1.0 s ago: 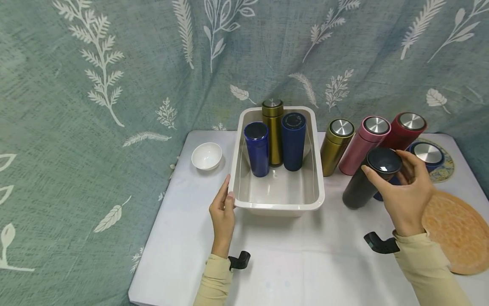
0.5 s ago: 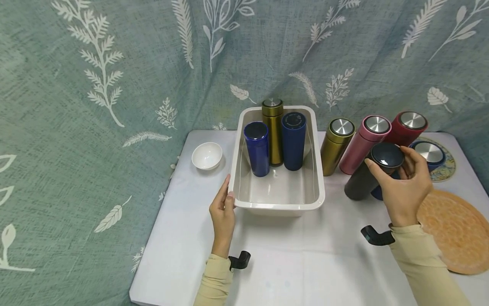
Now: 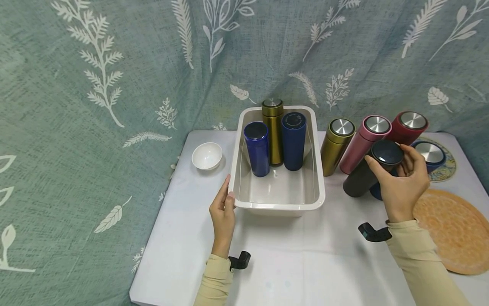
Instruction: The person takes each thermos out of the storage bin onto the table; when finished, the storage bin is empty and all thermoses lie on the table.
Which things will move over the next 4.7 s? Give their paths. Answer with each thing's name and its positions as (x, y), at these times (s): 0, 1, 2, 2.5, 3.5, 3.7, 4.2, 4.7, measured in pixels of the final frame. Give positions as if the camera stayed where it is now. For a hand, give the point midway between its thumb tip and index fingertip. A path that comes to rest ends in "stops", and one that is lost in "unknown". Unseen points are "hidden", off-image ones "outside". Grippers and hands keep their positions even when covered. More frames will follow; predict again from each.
right hand: (374, 151) (373, 151) (378, 152) (378, 150) (337, 133) (328, 128) (317, 120) (306, 114)

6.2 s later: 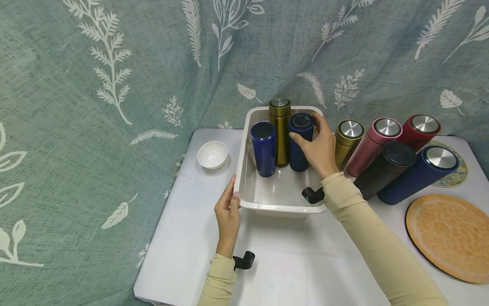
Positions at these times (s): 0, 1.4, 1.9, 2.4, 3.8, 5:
matte navy thermos with printed dark top: (300, 142) (300, 144) (301, 144) (300, 144) (304, 153) (340, 150)
right hand: (293, 123) (292, 126) (289, 127) (290, 128) (295, 136) (340, 134)

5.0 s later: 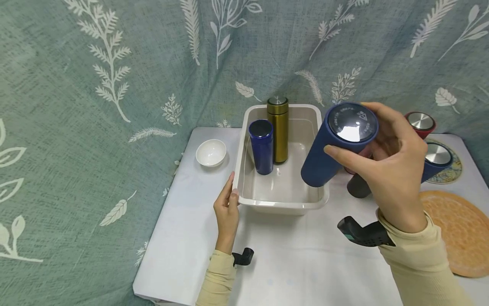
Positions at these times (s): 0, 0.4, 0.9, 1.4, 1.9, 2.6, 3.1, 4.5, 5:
matte navy thermos with printed dark top: (336, 145) (363, 149) (373, 159) (352, 173) (346, 172) (344, 170) (343, 170) (335, 166) (335, 166)
right hand: (336, 130) (364, 132) (372, 141) (348, 154) (341, 156) (337, 156) (339, 155) (338, 135) (313, 126)

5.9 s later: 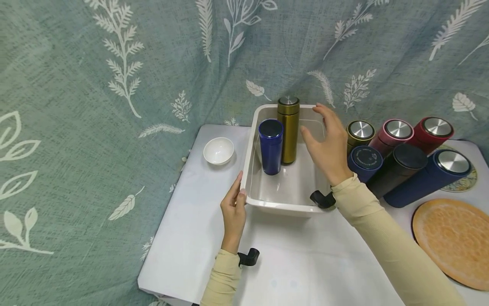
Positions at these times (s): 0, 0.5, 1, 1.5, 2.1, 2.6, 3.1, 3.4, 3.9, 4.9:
glossy royal blue thermos: (271, 147) (271, 147) (271, 147) (271, 148) (271, 147) (271, 148) (273, 148) (273, 149) (276, 152) (296, 138)
right hand: (298, 118) (276, 126) (266, 133) (262, 133) (262, 134) (261, 136) (262, 136) (263, 138) (264, 138) (288, 124)

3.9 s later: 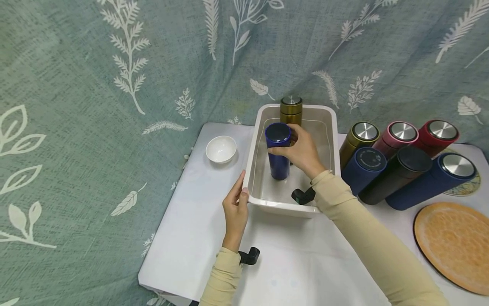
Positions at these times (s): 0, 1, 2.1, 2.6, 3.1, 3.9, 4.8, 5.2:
glossy royal blue thermos: (279, 151) (302, 138) (377, 162) (405, 184) (427, 201) (441, 211) (436, 211) (436, 212)
right hand: (268, 137) (293, 124) (370, 153) unknown

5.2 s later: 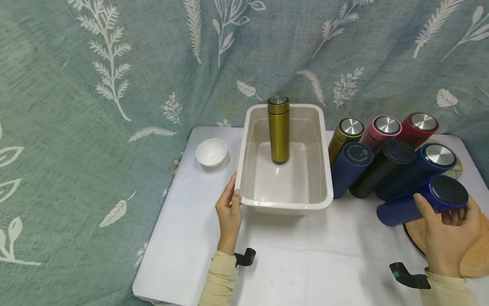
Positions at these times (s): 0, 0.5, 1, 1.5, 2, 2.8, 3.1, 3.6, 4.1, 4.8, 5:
right hand: (422, 191) (435, 191) (439, 179) (375, 155) (334, 130) (291, 110) (282, 111) (271, 118) (273, 116) (265, 116) (263, 116)

